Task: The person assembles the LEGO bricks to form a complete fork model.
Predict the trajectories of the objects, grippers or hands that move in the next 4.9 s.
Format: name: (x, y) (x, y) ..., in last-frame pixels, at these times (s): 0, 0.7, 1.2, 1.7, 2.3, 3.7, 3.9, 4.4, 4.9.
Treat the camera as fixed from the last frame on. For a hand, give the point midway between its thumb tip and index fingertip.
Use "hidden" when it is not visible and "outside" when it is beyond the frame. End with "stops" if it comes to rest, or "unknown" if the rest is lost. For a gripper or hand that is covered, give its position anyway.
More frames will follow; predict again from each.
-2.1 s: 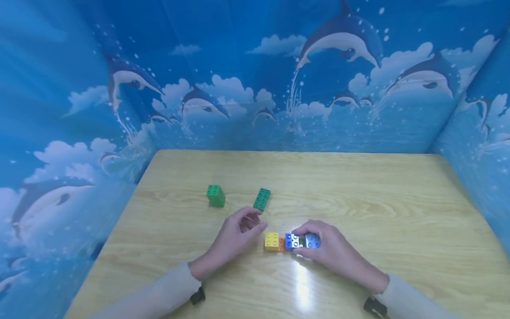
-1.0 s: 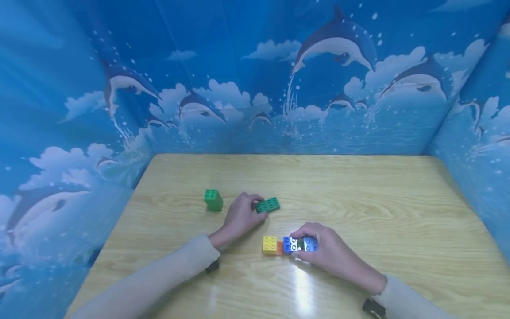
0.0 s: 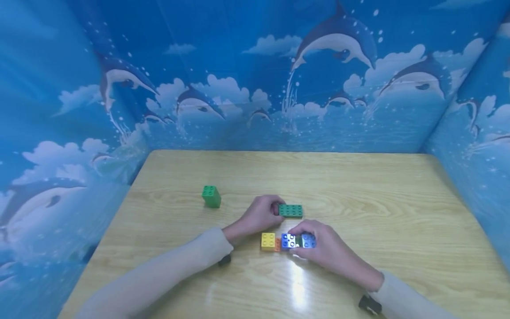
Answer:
multicolored three-pronged LEGO assembly: (288, 242) (288, 242) (288, 243) (288, 243) (291, 233) (293, 205) stops
left hand: (284, 213) (274, 219) (268, 244) (266, 244) (268, 233) (271, 206) (272, 207) (286, 202) (291, 203)
right hand: (290, 244) (295, 238) (305, 244) (306, 245) (310, 233) (311, 205) (311, 205) (299, 201) (296, 203)

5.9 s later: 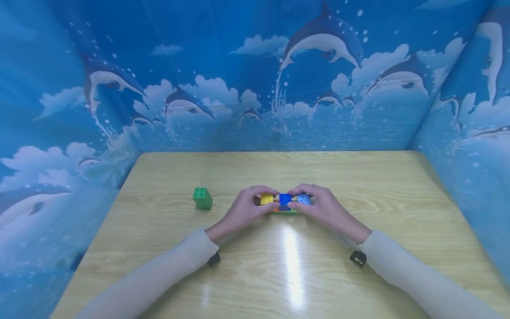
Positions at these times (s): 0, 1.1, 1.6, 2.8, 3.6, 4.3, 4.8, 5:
tall green LEGO block: (202, 198) (202, 198) (202, 198) (207, 199) (234, 214) (275, 233) (284, 232) (285, 233)
left hand: (278, 200) (210, 223) (191, 203) (206, 202) (233, 215) (271, 234) (280, 232) (281, 233)

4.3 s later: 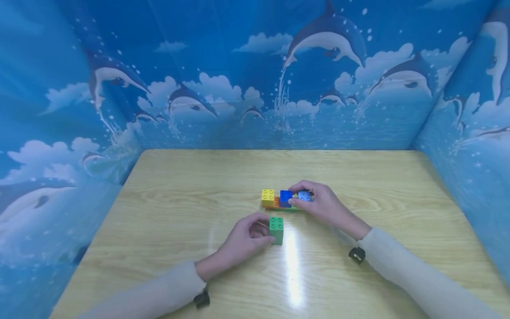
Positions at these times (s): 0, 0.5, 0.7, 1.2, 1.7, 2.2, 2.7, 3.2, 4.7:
multicolored three-pronged LEGO assembly: (286, 199) (286, 200) (286, 199) (286, 200) (286, 200) (287, 199) (286, 195) (288, 202) (290, 217)
flat dark green LEGO plate: (286, 209) (286, 209) (286, 209) (286, 209) (286, 209) (286, 210) (286, 208) (288, 217) (289, 228)
tall green LEGO block: (277, 230) (286, 230) stops
left hand: (273, 231) (282, 230) (283, 231) (266, 226) (261, 199) (268, 201) (265, 194) (265, 200) (265, 219)
right hand: (288, 197) (289, 197) (289, 197) (295, 188) (306, 194) (306, 199) (307, 193) (312, 197) (316, 214)

